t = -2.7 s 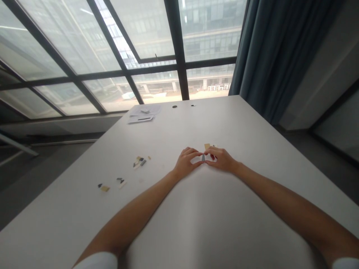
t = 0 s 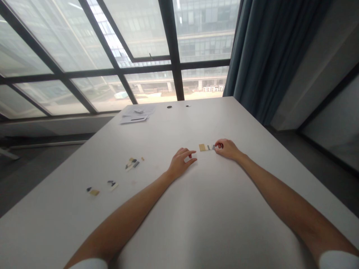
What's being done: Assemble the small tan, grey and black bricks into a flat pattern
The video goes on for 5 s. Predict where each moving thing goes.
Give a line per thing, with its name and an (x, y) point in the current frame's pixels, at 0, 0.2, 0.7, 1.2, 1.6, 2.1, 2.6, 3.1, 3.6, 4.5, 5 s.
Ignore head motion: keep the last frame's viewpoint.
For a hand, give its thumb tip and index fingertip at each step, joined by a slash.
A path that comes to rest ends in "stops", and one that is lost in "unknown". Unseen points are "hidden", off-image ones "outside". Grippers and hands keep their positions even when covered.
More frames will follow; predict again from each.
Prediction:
left hand: (196, 159)/(196, 153) (196, 159)/(196, 153) (196, 159)/(197, 153) (194, 157)/(196, 153) (193, 157)/(196, 153) (193, 157)/(196, 154) (193, 157)/(196, 154) (195, 160)/(199, 160) (198, 164)/(201, 164) (199, 164)/(202, 164) (196, 162)/(199, 159)
right hand: (216, 149)/(215, 147) (216, 149)/(215, 148) (216, 149)/(214, 148) (215, 149)/(214, 148) (215, 149)/(214, 148) (217, 146)/(214, 148) (219, 144)/(215, 146) (224, 142)/(222, 144) (225, 142)/(223, 145) stops

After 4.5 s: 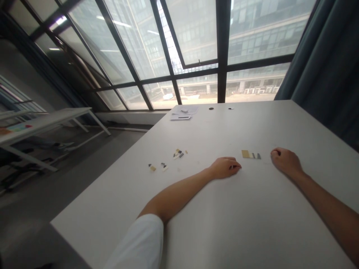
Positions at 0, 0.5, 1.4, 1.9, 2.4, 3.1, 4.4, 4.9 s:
small tan brick piece: (179, 152) (179, 152) (180, 151) (180, 151) (193, 147) (222, 139) (240, 161) (240, 161)
left hand: (239, 169)/(241, 169) (236, 166)/(239, 163) (179, 151)/(175, 148) (181, 153)/(176, 149) unknown
right hand: (275, 152)/(272, 156) (275, 152)/(272, 156) (275, 153)/(274, 156) (275, 153)/(274, 156) (274, 152)/(273, 155) (275, 145)/(271, 142) (241, 164)/(239, 160) (242, 164)/(240, 162)

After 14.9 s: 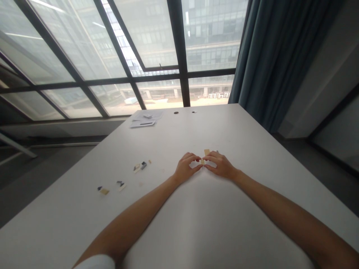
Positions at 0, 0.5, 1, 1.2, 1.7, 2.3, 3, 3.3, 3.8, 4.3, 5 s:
small tan brick piece: (203, 161) (203, 161) (203, 162) (202, 161) (203, 161) (215, 148) (223, 149) stops
left hand: (202, 165)/(201, 161) (202, 165)/(201, 161) (202, 165)/(202, 160) (202, 165)/(202, 161) (202, 165)/(202, 161) (198, 160)/(201, 159) stops
right hand: (206, 165)/(202, 161) (205, 165)/(203, 161) (206, 164)/(203, 161) (206, 165)/(203, 161) (206, 165)/(204, 161) (216, 150)/(216, 148) (223, 148)/(224, 147) (225, 150)/(225, 149) (224, 151)/(224, 151) (224, 151)/(224, 150) (227, 150)/(225, 149)

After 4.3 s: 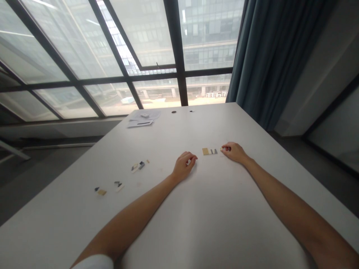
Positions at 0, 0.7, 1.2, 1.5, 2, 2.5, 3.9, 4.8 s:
left hand: (195, 158)/(197, 161) (195, 159)/(197, 161) (195, 159)/(197, 161) (195, 159)/(197, 161) (195, 159)/(197, 161) (195, 160)/(198, 162) (196, 161)/(199, 164) (200, 166)/(203, 167)

